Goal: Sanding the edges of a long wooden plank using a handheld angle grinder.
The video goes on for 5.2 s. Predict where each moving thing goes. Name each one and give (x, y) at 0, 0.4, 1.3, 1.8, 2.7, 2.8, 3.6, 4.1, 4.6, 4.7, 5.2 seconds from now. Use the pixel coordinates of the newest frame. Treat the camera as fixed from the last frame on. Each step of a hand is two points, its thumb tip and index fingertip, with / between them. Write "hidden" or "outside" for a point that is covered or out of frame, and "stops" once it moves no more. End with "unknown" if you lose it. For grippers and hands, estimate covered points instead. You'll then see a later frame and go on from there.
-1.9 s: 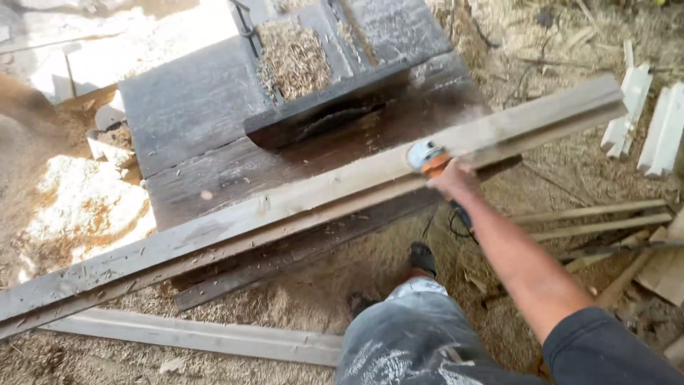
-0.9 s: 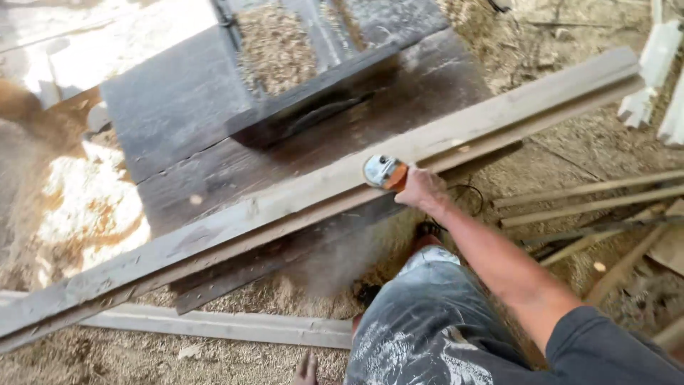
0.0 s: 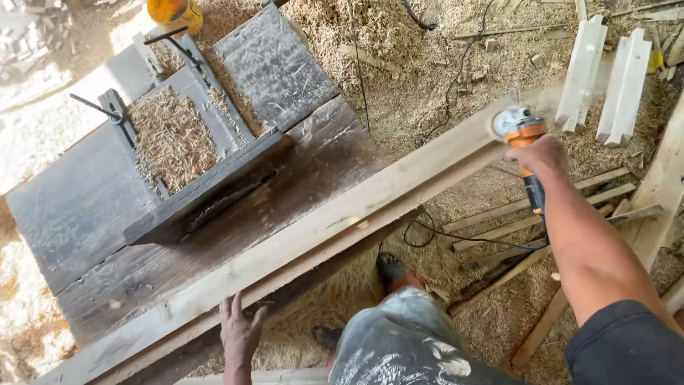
orange and black angle grinder: (525, 148) (475, 154) (286, 273) (182, 334) (221, 308) (248, 291) (344, 238) (223, 280) (170, 328) (161, 334) (254, 265)
left hand: (266, 306)/(236, 290) (260, 342)/(225, 334) outside outside outside outside outside outside outside outside outside
right hand: (509, 159)/(538, 151) (459, 168)/(477, 153) (285, 293)/(296, 266) (194, 347)/(197, 326) (231, 328)/(240, 307) (255, 316)/(265, 293) (334, 253)/(356, 234) (231, 300)/(234, 269) (186, 336)/(193, 324) (183, 341)/(187, 330) (254, 288)/(263, 260)

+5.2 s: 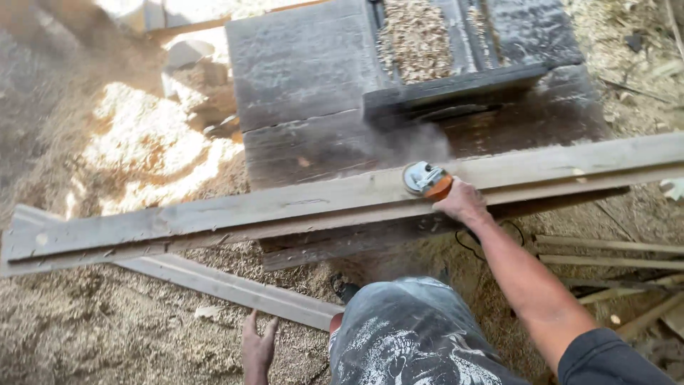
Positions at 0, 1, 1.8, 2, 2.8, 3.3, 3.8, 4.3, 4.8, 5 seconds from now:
orange and black angle grinder: (437, 187) (602, 161) outside outside (572, 192) (468, 180) (335, 214) (294, 223) (391, 202) (423, 200)
long wooden plank: (369, 197) (369, 197) (369, 197) (421, 205) (452, 186) (432, 177) stops
left hand: (276, 320)/(254, 308) (316, 219)/(292, 172) unknown
right hand: (432, 207)/(444, 186) (585, 166)/(607, 168) outside (620, 368)/(619, 369) (556, 197)/(573, 190) (460, 197)/(471, 178) (339, 232)/(343, 210) (300, 239)/(302, 220) (397, 223)/(403, 196) (426, 224)/(435, 198)

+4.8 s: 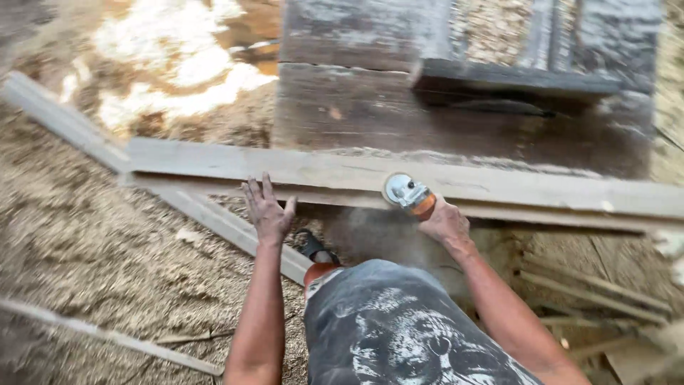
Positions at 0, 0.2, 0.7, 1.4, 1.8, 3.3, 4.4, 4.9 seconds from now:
orange and black angle grinder: (418, 201) (450, 213) (564, 243) (374, 196) (319, 195) (79, 211) (175, 184) (340, 195)
left hand: (295, 199)/(261, 172) (313, 194)/(283, 164) (316, 201)/(289, 167) (240, 240)/(208, 222) (208, 260)/(173, 248) (142, 342)/(111, 348) (148, 262)/(111, 254) (248, 211)/(227, 177)
right hand: (415, 225)/(432, 200) (443, 237)/(461, 215) (539, 241)/(568, 242) (369, 218)/(381, 201) (317, 218)/(329, 199) (88, 230)/(88, 208) (184, 205)/(195, 185) (334, 219)/(353, 204)

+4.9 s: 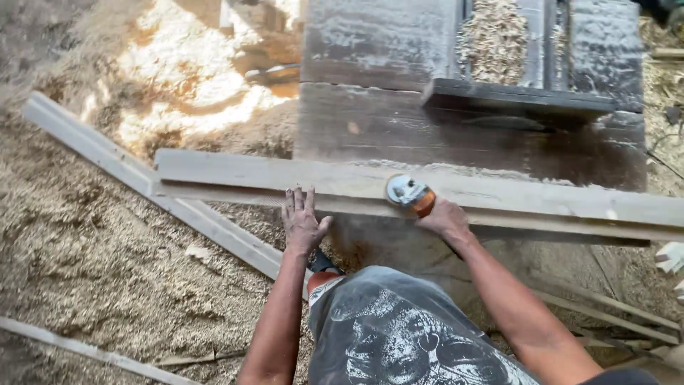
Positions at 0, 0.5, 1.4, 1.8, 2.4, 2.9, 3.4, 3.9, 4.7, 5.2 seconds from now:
orange and black angle grinder: (419, 200) (585, 251) (348, 184) (242, 204) (152, 212) (166, 200) (273, 179) (506, 208) outside (519, 329)
long wooden plank: (465, 200) (465, 200) (465, 200) (465, 200) (465, 200) (465, 200) (465, 200) (465, 200) (451, 204) (437, 217)
left hand: (329, 220)/(309, 187) (373, 225)/(356, 180) (299, 254)/(263, 230) (236, 307)/(197, 294) (202, 359)/(160, 361) (210, 362)/(169, 364) (233, 291)/(193, 281) (288, 249)/(255, 225) (336, 217)/(333, 162) (331, 239)/(338, 202)
right hand: (418, 222)/(431, 209) (564, 249)/(586, 251) (355, 205)/(353, 179) (250, 223)/(249, 201) (161, 232)/(165, 211) (177, 221)/(180, 203) (281, 199)/(282, 174) (488, 213)/(511, 207) (534, 370)/(535, 372) (526, 317)/(524, 319)

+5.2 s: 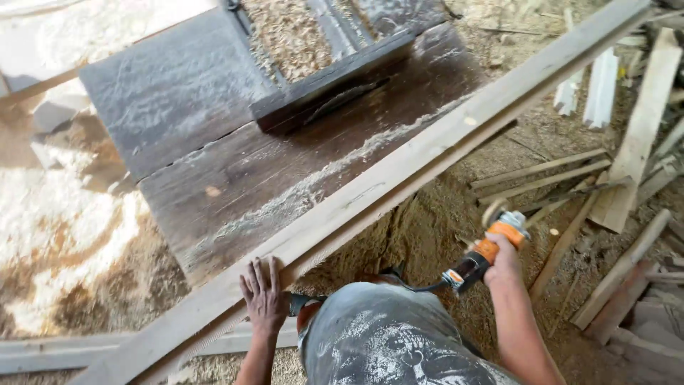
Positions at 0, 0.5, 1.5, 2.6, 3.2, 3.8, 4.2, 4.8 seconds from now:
orange and black angle grinder: (488, 246) (513, 211) (399, 211) (456, 165) (531, 123) (529, 119) (482, 144) (319, 252)
long wooden plank: (363, 201) (367, 184) (344, 216) (370, 188) (369, 186) (366, 188) (368, 185) (343, 207)
left hand: (288, 289)/(269, 255) (274, 261)/(278, 239) (239, 312)/(217, 311) (236, 317)/(207, 322) (224, 313)/(197, 307) (225, 316)/(198, 309) (228, 317)/(202, 314) (230, 311)/(212, 299)
right hand: (487, 234)/(488, 233) (499, 212)/(506, 201) (404, 236)/(405, 203) (459, 189)/(461, 159) (522, 142)/(530, 126) (518, 132)/(530, 119) (482, 167)/(485, 145) (330, 269)/(329, 241)

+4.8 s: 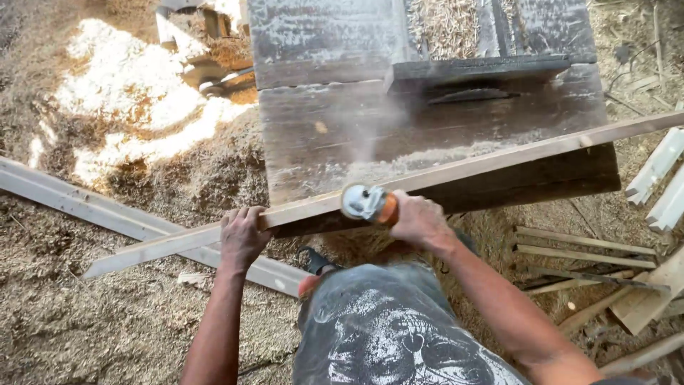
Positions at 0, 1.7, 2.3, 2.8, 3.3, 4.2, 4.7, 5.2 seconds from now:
orange and black angle grinder: (383, 209) hidden hidden hidden (255, 250) (468, 210) (394, 214) (225, 259)
long wooden plank: (411, 183) (293, 226) (257, 231) (284, 243) (391, 202) (442, 182) (410, 188) (374, 209)
left hand: (271, 231)/(261, 213) (236, 237)/(213, 212) (243, 247)/(220, 229) (181, 255)/(153, 233) (174, 258)/(172, 237) (150, 275)/(145, 255) (158, 263)/(169, 254) (137, 267)/(178, 244)

